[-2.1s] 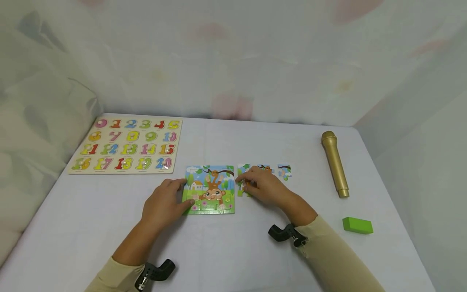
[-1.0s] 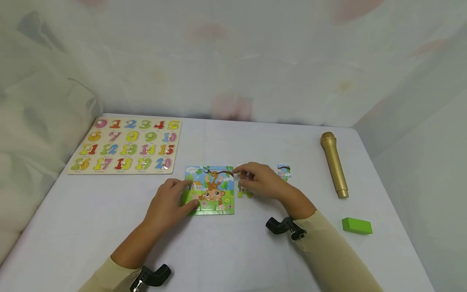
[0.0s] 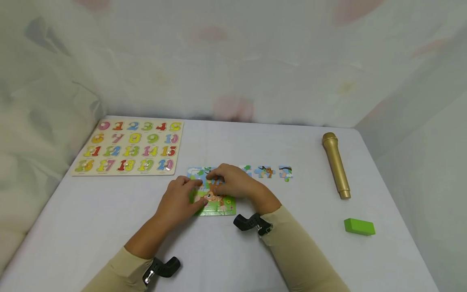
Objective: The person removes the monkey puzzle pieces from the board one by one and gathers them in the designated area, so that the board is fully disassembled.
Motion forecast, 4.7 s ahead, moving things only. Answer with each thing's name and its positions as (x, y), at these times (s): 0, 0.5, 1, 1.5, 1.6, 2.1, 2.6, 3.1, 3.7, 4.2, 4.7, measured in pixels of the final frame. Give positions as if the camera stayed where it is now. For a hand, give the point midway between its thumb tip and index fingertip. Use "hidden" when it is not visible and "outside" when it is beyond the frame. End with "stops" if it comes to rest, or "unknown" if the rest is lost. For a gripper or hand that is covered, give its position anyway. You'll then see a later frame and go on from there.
puzzle piece with monkey's eye and body: (209, 191) (211, 190) (210, 189) (211, 189) (211, 189) (214, 189) (225, 187) (242, 190) (260, 192) (266, 192) (266, 192)
right hand: (204, 185) (209, 185) (209, 184) (205, 182) (205, 181) (207, 177) (217, 175) (236, 179) (256, 183) (262, 184) (262, 183)

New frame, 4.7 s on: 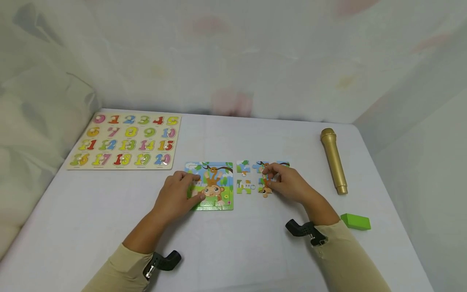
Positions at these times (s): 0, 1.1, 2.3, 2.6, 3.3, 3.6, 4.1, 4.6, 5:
puzzle piece with monkey's ear and sky: (224, 186) (224, 186) (224, 186) (224, 186) (222, 184) (222, 184) (223, 185) (229, 184) (242, 184)
left hand: (195, 188) (200, 189) (210, 188) stops
right hand: (260, 179) (259, 179) (216, 178) (214, 180) (214, 183) (215, 182) (216, 180) (224, 177) (236, 178)

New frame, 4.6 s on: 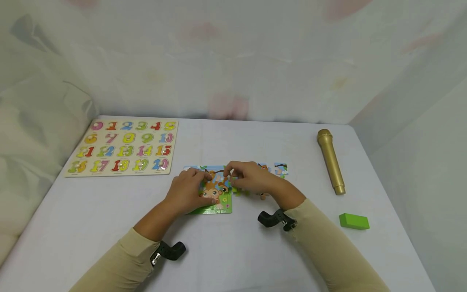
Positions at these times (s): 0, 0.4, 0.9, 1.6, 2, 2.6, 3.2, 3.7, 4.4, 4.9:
puzzle piece with monkey's ear and sky: (225, 187) (238, 186) (251, 186) (272, 189) (280, 188) (282, 189) stops
left hand: (208, 190) (208, 191) (208, 191) (208, 190) (208, 190) (208, 190) (208, 191) (203, 196) (183, 200) (182, 200)
right hand: (222, 180) (233, 181) (245, 182) (269, 185) (277, 184) (278, 186) (280, 184) (262, 182) (219, 187) (193, 190)

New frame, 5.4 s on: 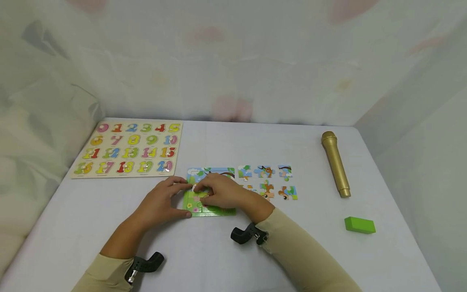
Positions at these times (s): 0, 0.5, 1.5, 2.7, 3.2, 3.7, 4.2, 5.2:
green corner puzzle piece with two flowers: (194, 205) (194, 205) (194, 203) (194, 201) (205, 197) (223, 198) (240, 205) (247, 215)
right hand: (192, 198) (193, 199) (196, 198) (190, 192) (201, 189) (219, 188) (237, 198) (244, 208)

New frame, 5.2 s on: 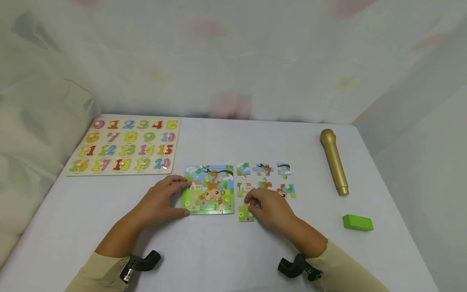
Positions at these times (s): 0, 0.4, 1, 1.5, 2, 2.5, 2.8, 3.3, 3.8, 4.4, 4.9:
green puzzle piece with monkey's mouth: (209, 205) (209, 205) (209, 205) (209, 205) (209, 205) (209, 203) (210, 204) (208, 202) (212, 201) (234, 206) (255, 208)
left hand: (184, 199) (185, 200) (196, 200) (200, 202) stops
right hand: (243, 207) (243, 206) (230, 194) (206, 196) (205, 201) (204, 199) (207, 199) (198, 202) (203, 196) (230, 204) (251, 204)

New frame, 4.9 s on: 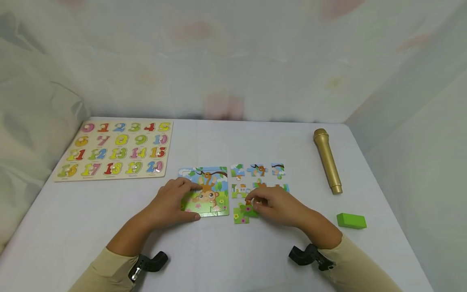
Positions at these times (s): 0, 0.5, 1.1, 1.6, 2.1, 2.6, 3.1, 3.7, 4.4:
green puzzle piece with monkey's mouth: (250, 209) (263, 212) (263, 216) (262, 216) (263, 220) stops
left hand: (195, 203) (195, 204) (196, 204) (195, 204) (195, 205) (203, 205) (209, 204) stops
right hand: (246, 205) (258, 210) (257, 213) (257, 213) (256, 213) (245, 207) (220, 202) (213, 203) (214, 199)

